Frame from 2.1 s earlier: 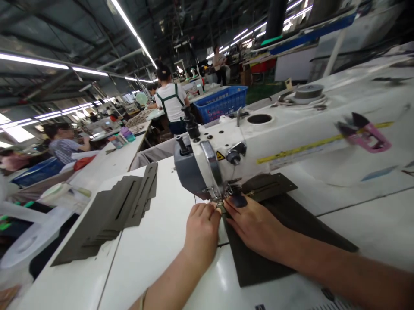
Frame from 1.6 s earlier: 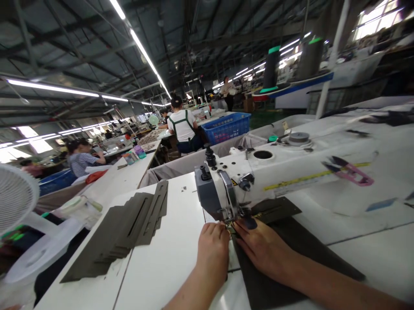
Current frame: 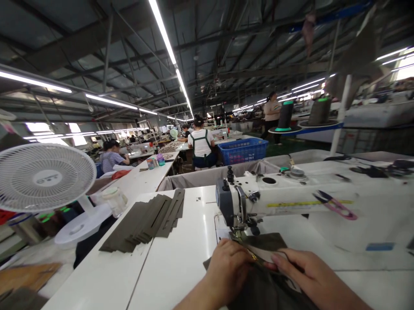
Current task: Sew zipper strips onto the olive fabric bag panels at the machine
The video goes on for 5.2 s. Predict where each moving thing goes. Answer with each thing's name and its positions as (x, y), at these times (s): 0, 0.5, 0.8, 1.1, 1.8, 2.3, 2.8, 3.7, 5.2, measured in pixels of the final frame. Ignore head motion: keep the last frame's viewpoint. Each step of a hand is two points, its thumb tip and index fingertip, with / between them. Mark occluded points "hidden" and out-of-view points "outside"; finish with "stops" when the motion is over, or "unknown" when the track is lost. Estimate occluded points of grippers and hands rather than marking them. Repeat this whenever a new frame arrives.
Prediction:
olive bag panel with zipper and slotted strip: (259, 274) (266, 247) (270, 263) (274, 274) (276, 285) (279, 287) (279, 279) (276, 275) (270, 251)
left hand: (247, 259)/(253, 256) (239, 242)/(247, 246) (234, 235)/(241, 243) (243, 273)/(254, 267) (239, 265)/(242, 260) (238, 263)/(244, 258) (239, 248)/(246, 247) (240, 253)/(247, 249) (237, 244)/(241, 245)

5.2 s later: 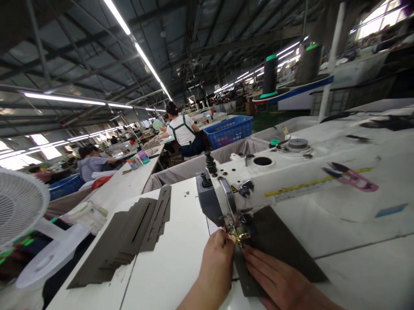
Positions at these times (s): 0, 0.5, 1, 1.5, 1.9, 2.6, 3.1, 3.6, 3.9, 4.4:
olive bag panel with zipper and slotted strip: (272, 248) (268, 247) (263, 248) (264, 246) (268, 243) (266, 231) (264, 233) (266, 228) (262, 225) (262, 223)
left hand: (233, 246)/(237, 245) (237, 261)/(245, 250) (235, 258)/(243, 251) (232, 261)/(243, 251) (234, 269)/(247, 261) (232, 261)/(240, 247) (235, 259)/(240, 258) (237, 247)/(239, 248) (234, 249)/(237, 244) (234, 244)/(239, 244)
right hand: (269, 291)/(244, 266) (240, 233)/(244, 232) (239, 230)/(245, 231) (247, 233)/(245, 233) (260, 282)/(241, 265) (250, 253)/(235, 247) (256, 264)/(242, 256) (252, 247)/(239, 243) (250, 244)/(238, 239) (248, 236)/(239, 239)

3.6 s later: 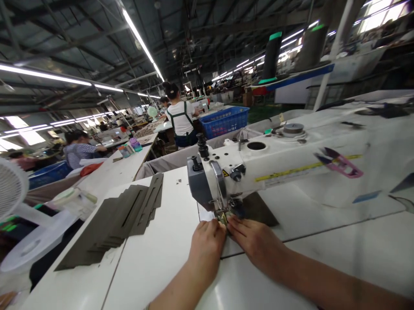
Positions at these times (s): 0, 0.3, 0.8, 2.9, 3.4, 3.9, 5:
olive bag panel with zipper and slotted strip: (252, 213) (249, 210) (249, 208) (259, 236) (264, 231) (274, 244) (268, 242)
left hand: (224, 230)/(225, 231) (220, 233)/(224, 228) (221, 228)/(226, 228) (203, 227)/(217, 232) (263, 274)/(271, 267) (231, 250)/(237, 245) (219, 228)/(225, 225)
right hand: (238, 230)/(225, 227) (236, 227)/(225, 224) (235, 221)/(226, 223) unknown

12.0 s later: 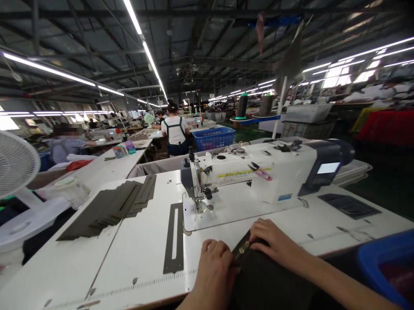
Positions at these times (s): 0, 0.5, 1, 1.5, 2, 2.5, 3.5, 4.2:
olive bag panel with gold zipper: (268, 276) (257, 290) (246, 214) (242, 249) (241, 242) (243, 241) (244, 241) (236, 238)
olive slotted strip: (175, 237) (175, 237) (175, 237) (175, 237) (175, 237) (175, 237) (175, 237) (184, 249)
left hand: (239, 273)/(236, 266) (236, 262)/(233, 261) (222, 209)/(224, 213) (217, 251)/(217, 247) (231, 268)/(216, 232) (235, 273)/(218, 218) (220, 301)/(229, 286) (178, 269)/(185, 243)
right hand: (250, 245)/(253, 247) (265, 252)/(273, 261) (285, 245)/(258, 237) (241, 225)/(245, 233) (248, 216)/(251, 221) (255, 221)/(251, 214) (222, 233)/(216, 219) (218, 226)/(210, 216)

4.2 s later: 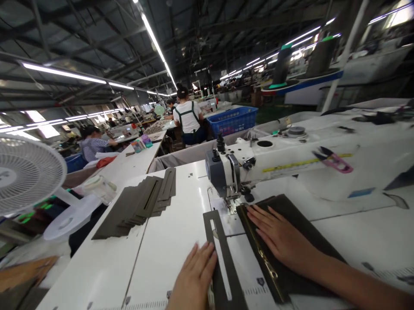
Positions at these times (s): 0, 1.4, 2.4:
olive slotted strip: (221, 261) (246, 247) (249, 244)
left hand: (216, 284)/(221, 254) (234, 238)/(241, 225) (232, 235)/(243, 223)
right hand: (258, 230)/(245, 216) (247, 237)/(235, 218) (256, 240)/(240, 218)

